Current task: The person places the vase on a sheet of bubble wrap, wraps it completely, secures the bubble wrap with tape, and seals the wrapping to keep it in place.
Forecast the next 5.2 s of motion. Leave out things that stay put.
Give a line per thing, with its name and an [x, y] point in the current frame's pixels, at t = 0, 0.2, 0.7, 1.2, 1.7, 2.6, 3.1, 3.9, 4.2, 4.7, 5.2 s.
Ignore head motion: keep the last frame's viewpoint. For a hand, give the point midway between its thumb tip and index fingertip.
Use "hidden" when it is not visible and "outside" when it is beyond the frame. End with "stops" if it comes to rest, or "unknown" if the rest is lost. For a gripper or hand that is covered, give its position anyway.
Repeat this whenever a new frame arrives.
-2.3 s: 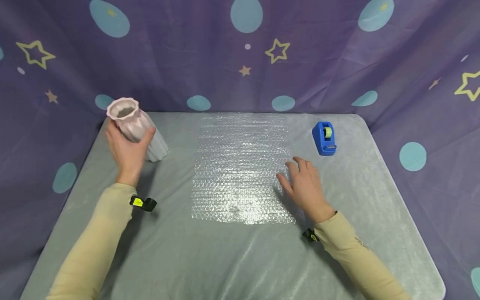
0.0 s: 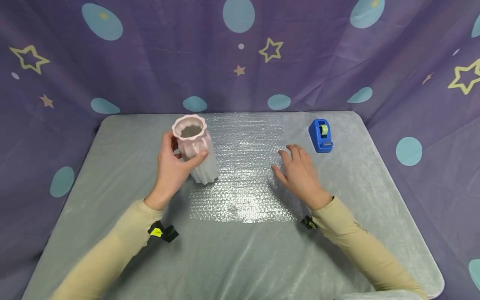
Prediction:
pink and white ribbed vase: [197, 152] [205, 153] [226, 158] [235, 160] [236, 159] [240, 168] [240, 182] [240, 190] stops
left hand: [188, 141] [198, 144] [218, 150] [223, 150] [224, 148] [224, 167] [233, 183] [235, 196] [236, 201] [236, 201] [238, 197]
right hand: [271, 160] [268, 161] [250, 171] [239, 173] [242, 171] [254, 175] [252, 185] [249, 192] stops

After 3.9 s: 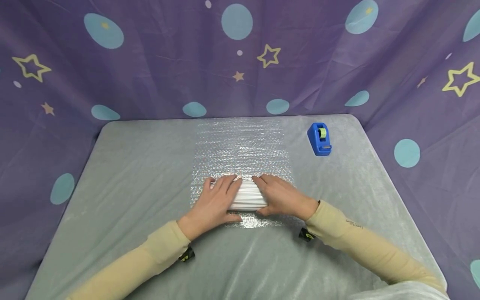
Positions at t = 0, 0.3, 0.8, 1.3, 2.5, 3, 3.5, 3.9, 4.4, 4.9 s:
pink and white ribbed vase: [241, 193] [242, 194] [242, 193] [243, 194] [243, 193] [244, 190] [244, 186] stops
left hand: [235, 200] [237, 205] [237, 205] [239, 201] [239, 194] [239, 190] [240, 186] [239, 185] [237, 194] [239, 190]
right hand: [250, 195] [249, 195] [249, 195] [247, 195] [245, 192] [247, 191] [241, 195] [243, 187] stops

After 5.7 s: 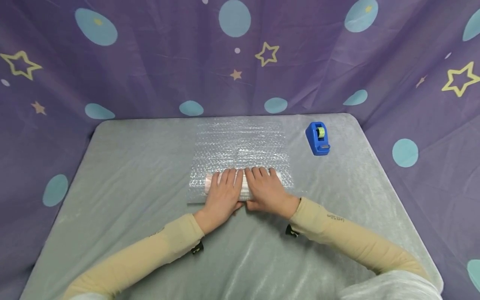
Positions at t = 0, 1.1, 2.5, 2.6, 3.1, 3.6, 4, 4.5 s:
right hand: [242, 185] [245, 181] [245, 187] [245, 187] [245, 187] [245, 180] [247, 179] [249, 177]

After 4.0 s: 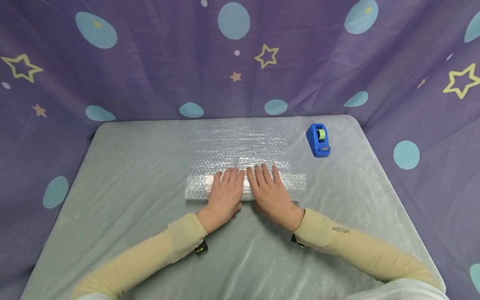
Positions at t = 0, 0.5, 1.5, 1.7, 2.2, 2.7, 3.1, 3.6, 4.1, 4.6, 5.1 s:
right hand: [247, 181] [249, 179] [249, 187] [249, 187] [248, 186] [245, 185] [245, 186] [246, 179] [247, 185] [249, 188] [249, 192]

